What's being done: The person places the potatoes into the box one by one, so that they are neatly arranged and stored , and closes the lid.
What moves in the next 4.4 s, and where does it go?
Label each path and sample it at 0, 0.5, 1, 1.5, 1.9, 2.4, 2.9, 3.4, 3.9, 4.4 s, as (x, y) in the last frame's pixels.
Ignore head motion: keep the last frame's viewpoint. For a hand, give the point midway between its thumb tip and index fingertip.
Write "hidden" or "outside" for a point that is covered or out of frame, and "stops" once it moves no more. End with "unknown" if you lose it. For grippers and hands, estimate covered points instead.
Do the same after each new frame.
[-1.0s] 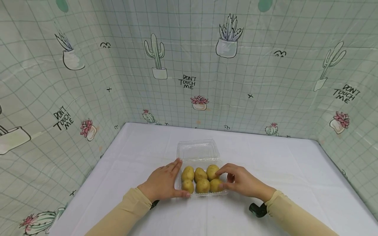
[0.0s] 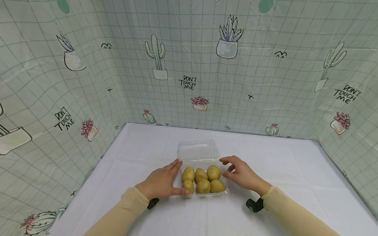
left hand: (187, 175) (186, 167) (187, 162) (185, 159) (185, 158) (185, 155) (184, 153) (183, 156) (183, 159) (180, 163)
right hand: (222, 166) (219, 162) (219, 161) (218, 160) (219, 157) (220, 155) (222, 157) (226, 158) (228, 159) (231, 164)

